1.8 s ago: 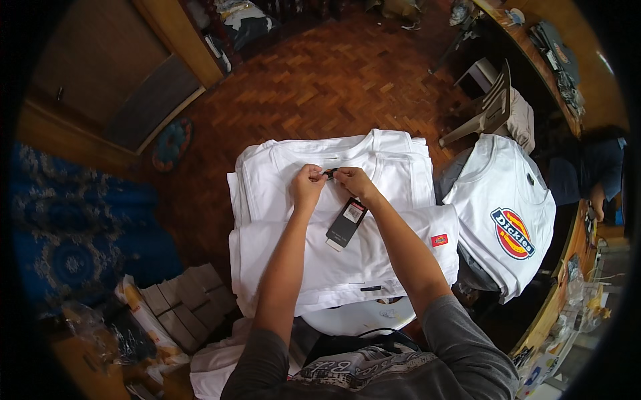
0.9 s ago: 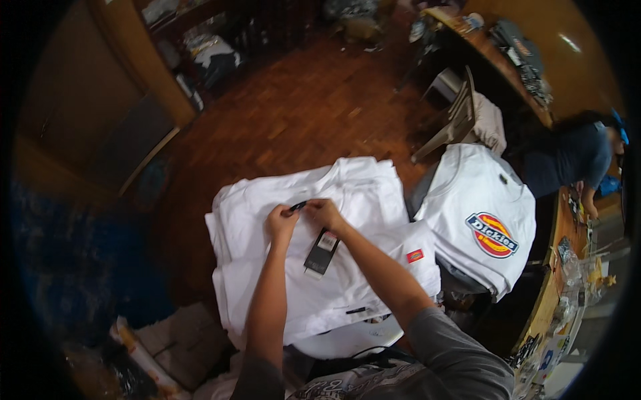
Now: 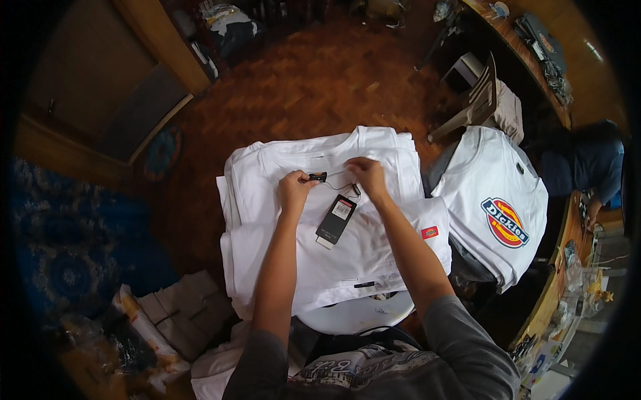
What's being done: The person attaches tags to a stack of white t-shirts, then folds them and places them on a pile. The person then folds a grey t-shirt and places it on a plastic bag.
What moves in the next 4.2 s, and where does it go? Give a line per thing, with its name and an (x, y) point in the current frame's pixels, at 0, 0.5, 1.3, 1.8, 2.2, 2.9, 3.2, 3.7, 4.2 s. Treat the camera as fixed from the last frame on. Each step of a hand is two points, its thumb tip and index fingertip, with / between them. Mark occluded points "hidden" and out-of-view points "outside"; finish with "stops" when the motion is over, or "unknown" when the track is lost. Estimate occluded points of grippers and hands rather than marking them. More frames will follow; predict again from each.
white Dickies tank top: (325, 190) (325, 190) (325, 190) (325, 190) (325, 190) (325, 190) (326, 198) (325, 198) (350, 253)
left hand: (314, 180)/(306, 180) (301, 185)/(301, 180) (327, 191)/(324, 192) (330, 191)/(324, 193) (330, 203)/(327, 200) (334, 207)/(328, 205) (227, 180)/(229, 172) (229, 184)/(223, 170) (217, 273)/(219, 276)
right hand: (350, 168)/(349, 164) (355, 192)/(358, 189) (337, 202)/(340, 196) (337, 201)/(341, 197) (336, 209)/(341, 205) (339, 209)/(338, 198) (416, 156)/(413, 147) (412, 164)/(410, 151) (446, 236)/(442, 232)

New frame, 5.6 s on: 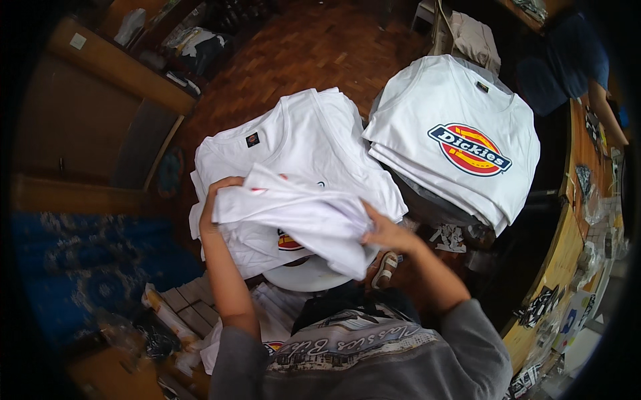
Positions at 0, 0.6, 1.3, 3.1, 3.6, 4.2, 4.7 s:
bundle of white tank tops: (295, 215) (330, 171) (304, 205) outside (280, 363) (246, 342) (246, 342)
white Dickies tank top: hidden hidden hidden (274, 241) (274, 241) (281, 199) (278, 199)
left hand: (234, 192)/(242, 185) (312, 145)/(320, 123) (361, 240)/(355, 215) outside (296, 394)/outside (239, 355)/(227, 354) (227, 271)/(219, 272)
right hand: (360, 244)/(356, 199) (306, 222)/(349, 190) (373, 204)/(386, 171) unknown

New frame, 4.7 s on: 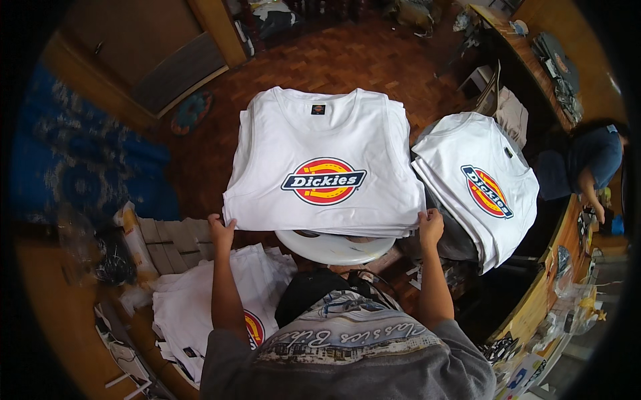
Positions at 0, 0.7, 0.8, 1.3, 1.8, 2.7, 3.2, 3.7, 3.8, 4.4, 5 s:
white Dickies tank top: (324, 168) (327, 177) (329, 179) (364, 247) (558, 132) (485, 185) (485, 185) (485, 185) (485, 185) hidden hidden
white Dickies tank top: hidden hidden hidden (338, 165) (338, 165) (322, 174) (325, 208) (512, 127) (539, 126) (479, 183) (479, 183)
white Dickies tank top: hidden hidden hidden hidden hidden hidden (378, 183) (378, 183) (378, 183) (378, 183) (337, 173)
left hand: (230, 220)/(220, 218) (238, 224)/(230, 226) (239, 224)/(232, 226) (162, 174)/(152, 164) (465, 31)/(473, 24) (233, 208)/(213, 208) (180, 198)/(180, 196) outside outside (309, 147)/(304, 139) (220, 207)/(217, 203)
right hand: (421, 213)/(428, 214) (426, 249)/(434, 239) (432, 254)/(438, 241) (512, 271)/(509, 269) (615, 247)/(618, 238) (410, 206)/(421, 207) (457, 236)/(467, 229) (613, 225)/(618, 216) unknown

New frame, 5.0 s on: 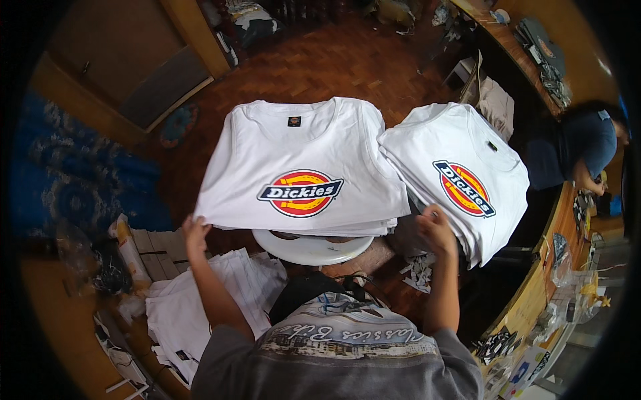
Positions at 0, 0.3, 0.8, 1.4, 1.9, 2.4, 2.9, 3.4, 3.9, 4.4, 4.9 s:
white Dickies tank top: (301, 175) (301, 171) (285, 219) (532, 108) (459, 171) stops
black and white hang tag: hidden hidden hidden hidden hidden hidden (547, 343) (398, 284) (326, 205) (323, 196) (321, 193)
left hand: (200, 216)/(197, 212) (160, 161)/(162, 154) (123, 218)/(126, 207) outside (351, 104)/(345, 99) (349, 163)/(343, 149) (416, 289)/(426, 278) (415, 270)/(425, 259) (291, 137)/(284, 133) (301, 126)/(300, 132) (299, 123)/(302, 132)
right hand: (422, 218)/(429, 216) (423, 210)/(421, 209) (409, 247)/(419, 242) (621, 216)/(622, 208) (497, 297)/(499, 292) (492, 318)/(492, 318) (563, 351)/(566, 348) (466, 202)/(460, 198) (321, 133)/(322, 132) (318, 127)/(318, 128) (311, 125)/(312, 127)

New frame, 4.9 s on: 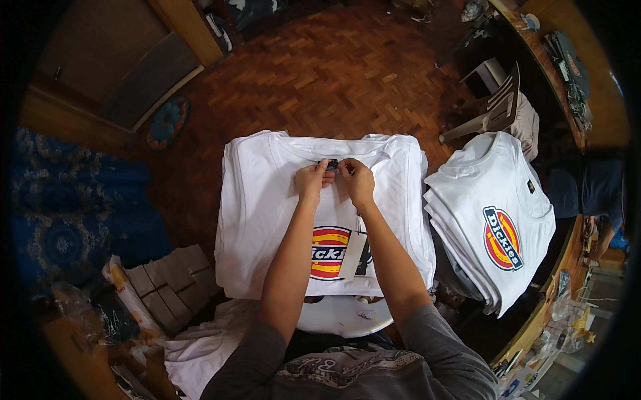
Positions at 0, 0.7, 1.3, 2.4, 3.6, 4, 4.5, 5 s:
black and white hang tag: (356, 255) (354, 255) (354, 255) (345, 233) stops
left hand: (326, 159)/(329, 169) (315, 166)/(317, 171) (319, 172)/(316, 174) (306, 217)/(306, 216) (335, 201)/(331, 195) (332, 205)/(329, 201) stops
right hand: (343, 165)/(344, 165) (324, 175)/(323, 176) (333, 174)/(332, 173) (345, 195)/(345, 182) (344, 207)/(343, 196) stops

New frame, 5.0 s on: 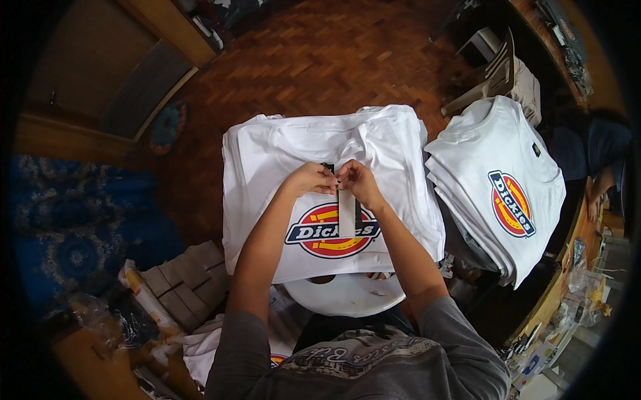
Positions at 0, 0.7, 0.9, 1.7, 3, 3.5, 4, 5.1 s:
black and white hang tag: (349, 213) (348, 211) (345, 213) (327, 209) (326, 209) (324, 209) (327, 213) (311, 199)
left hand: (335, 181)/(333, 180) (334, 174)/(332, 177) (329, 181)/(329, 179) (315, 182)/(315, 178) (315, 176)/(315, 178) (312, 180)/(312, 178) (314, 178)/(313, 177) (303, 172)/(303, 170)
right hand: (341, 185)/(341, 174) (341, 181)/(339, 168) (336, 184)/(338, 174) (323, 172)/(322, 173) (323, 179)/(321, 171) (324, 170)/(322, 166) (323, 171)/(321, 169) (326, 166)/(322, 161)

